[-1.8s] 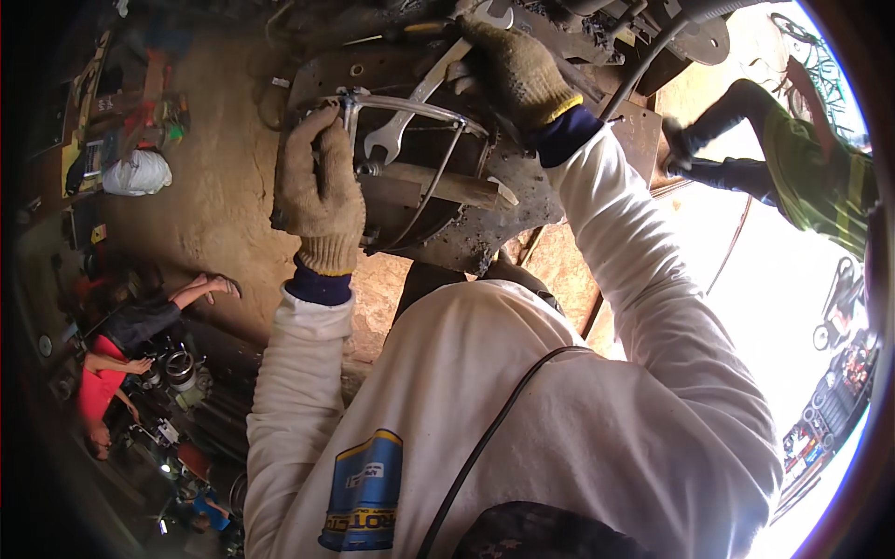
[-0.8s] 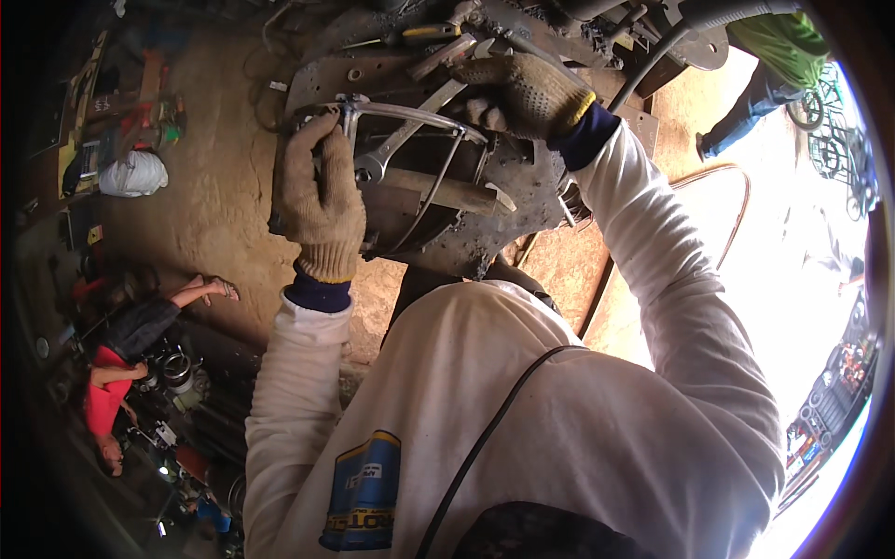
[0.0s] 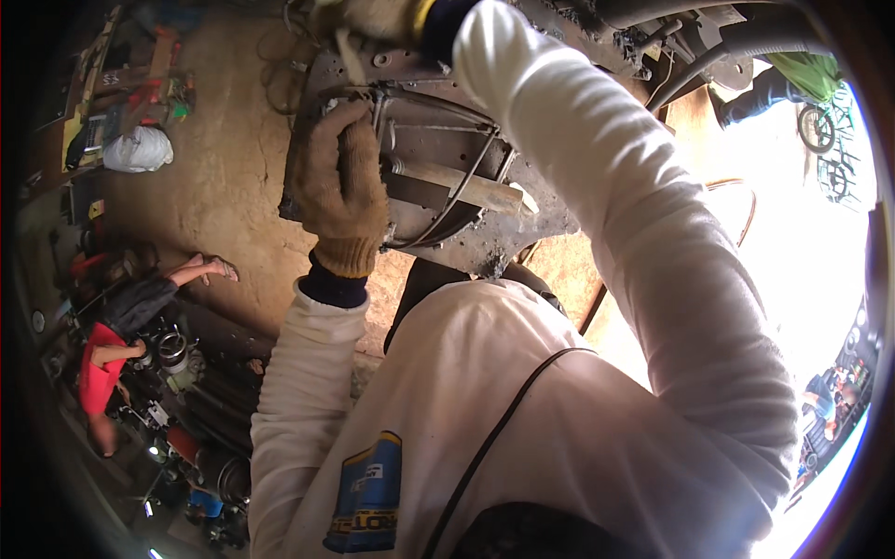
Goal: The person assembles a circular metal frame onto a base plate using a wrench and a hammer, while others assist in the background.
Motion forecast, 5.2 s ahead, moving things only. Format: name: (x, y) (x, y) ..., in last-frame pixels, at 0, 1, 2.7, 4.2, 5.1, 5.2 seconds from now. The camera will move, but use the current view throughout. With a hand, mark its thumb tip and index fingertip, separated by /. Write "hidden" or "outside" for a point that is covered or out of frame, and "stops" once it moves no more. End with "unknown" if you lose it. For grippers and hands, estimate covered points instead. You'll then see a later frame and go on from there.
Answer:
silver open-ended wrench: (350, 59) (448, 93) (384, 68) (455, 113) (349, 79) (343, 82)
right hand: (345, 33)/(328, 28) (477, 99)/(470, 54) (396, 8)/(389, 17) (506, 97)/(483, 93) (359, 65)/(325, 59) (348, 52)/(316, 52)

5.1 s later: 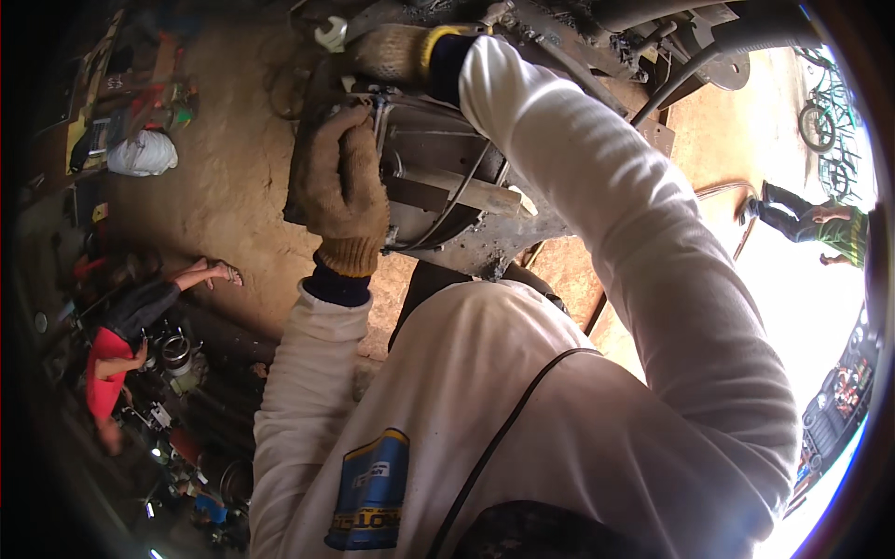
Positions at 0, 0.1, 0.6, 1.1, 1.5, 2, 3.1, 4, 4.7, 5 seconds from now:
silver open-ended wrench: (355, 82) (349, 86) (446, 82) (441, 96) (361, 77) (417, 83) (442, 92) (429, 87) (409, 59) (430, 32)
right hand: (365, 68)/(331, 62) (354, 56)/(323, 55) (460, 96)/(438, 39) (452, 100)/(433, 56) (364, 68)/(340, 64) (425, 56)/(408, 45) (456, 100)/(449, 52) (451, 89)/(427, 59) (401, 37)/(379, 31) (452, 51)/(445, 43)

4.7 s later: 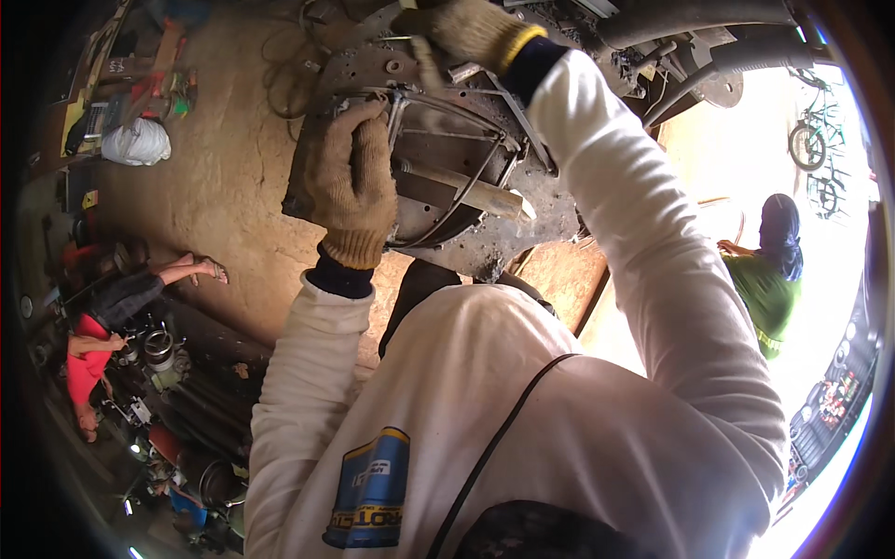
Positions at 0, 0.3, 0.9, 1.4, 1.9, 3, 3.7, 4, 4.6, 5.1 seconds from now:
silver open-ended wrench: (424, 59) (447, 36) hidden hidden hidden (426, 67) stops
left hand: (371, 125)/(373, 108) (370, 122)/(373, 106) (304, 203)/(295, 187) (374, 219)/(366, 199) (389, 200)/(381, 184) (380, 203)/(370, 193) stops
right hand: (416, 38)/(396, 30) (464, 55)/(458, 48) (487, 68)/(482, 49) (486, 89)/(456, 75) (436, 121)/(426, 111) (403, 177)/(368, 156) (404, 179)/(366, 168) (407, 182)/(368, 165) (402, 175)/(360, 155) (406, 174)/(375, 161)

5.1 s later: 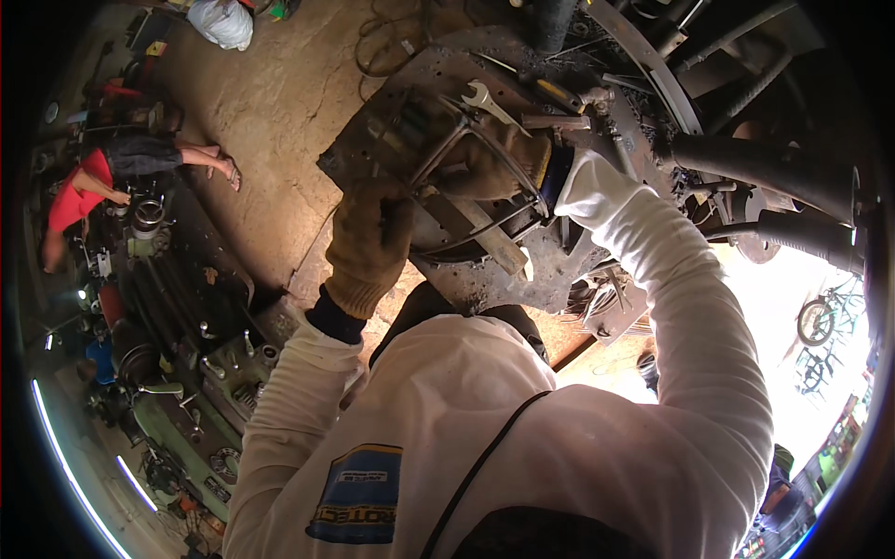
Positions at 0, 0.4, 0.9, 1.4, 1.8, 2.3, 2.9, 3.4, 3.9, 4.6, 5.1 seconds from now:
steel hex nut: (428, 189) (428, 191) (428, 190) (427, 189) (427, 189) (439, 178) (429, 187) (425, 188) (425, 187) (464, 165) (475, 164)
right hand: (441, 188)/(420, 162) (442, 190)/(425, 172) (443, 197)/(417, 168) (441, 187)/(425, 172) (442, 183)/(419, 165) (466, 159)/(455, 125) (455, 184)/(457, 165) (440, 182)/(439, 166) (438, 178)/(433, 170) (474, 152)/(460, 124) (594, 169)/(591, 154)

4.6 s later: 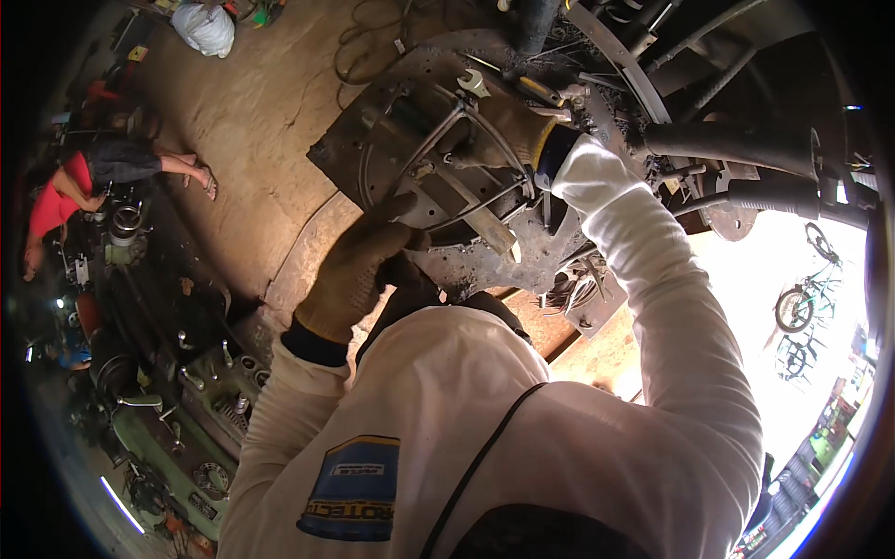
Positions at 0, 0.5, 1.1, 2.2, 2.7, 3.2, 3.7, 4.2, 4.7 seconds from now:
green-handled screwdriver: hidden (393, 128) (393, 128) (393, 128) (393, 128) (393, 128) (393, 128) (429, 115) (537, 77)
left hand: (395, 225)/(411, 204) (335, 148)/(332, 128) (374, 128)/(374, 97) (334, 179)/(334, 158) (332, 200)/(333, 182) (336, 192)/(338, 175) (335, 197)/(337, 182) (345, 201)/(347, 186) (333, 186)/(336, 171)
right hand: (458, 147)/(445, 120) (575, 154)/(571, 142) (507, 242)/(536, 228) (473, 116)/(476, 100) (466, 108)/(456, 99) (486, 115)/(480, 104) (489, 114)/(482, 100) (489, 106)/(490, 104) (542, 68)/(541, 60)

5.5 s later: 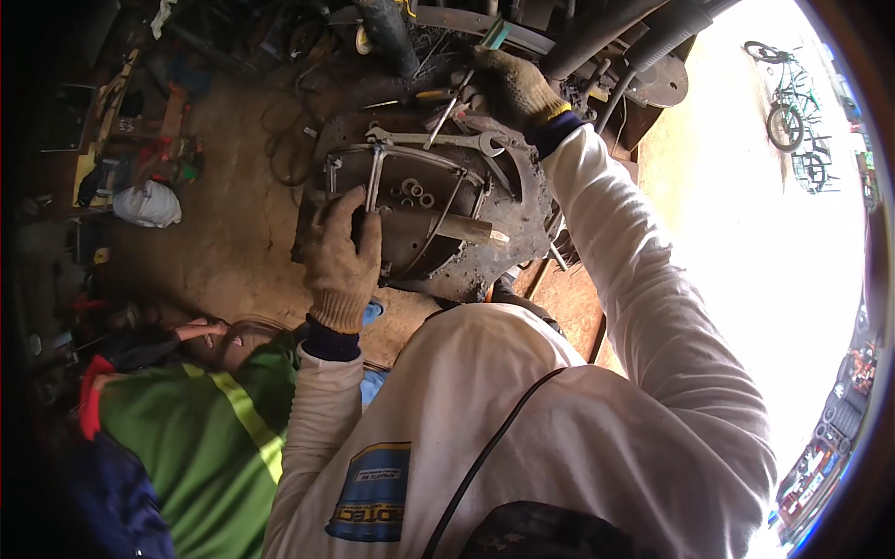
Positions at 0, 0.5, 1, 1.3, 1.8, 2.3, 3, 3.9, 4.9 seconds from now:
green-handled screwdriver: (470, 75) (457, 77) (446, 80) (436, 84) (442, 85) (460, 77) (476, 82) (385, 125) (355, 122)
left hand: (371, 217)/(357, 194) (372, 217)/(360, 198) (370, 217)/(360, 197) (371, 215)/(362, 196) (373, 213)/(363, 196) (373, 211)/(362, 197) (371, 210)/(361, 199) (379, 200)/(374, 196) (387, 197)/(374, 198)
right hand: (468, 77)/(455, 66) (457, 79)/(452, 79) (456, 71)/(447, 78) (439, 85)/(434, 85) (450, 59)/(441, 68) (462, 65)/(451, 67) (451, 87)/(450, 60) (462, 70)/(447, 72) (457, 80)/(458, 58)

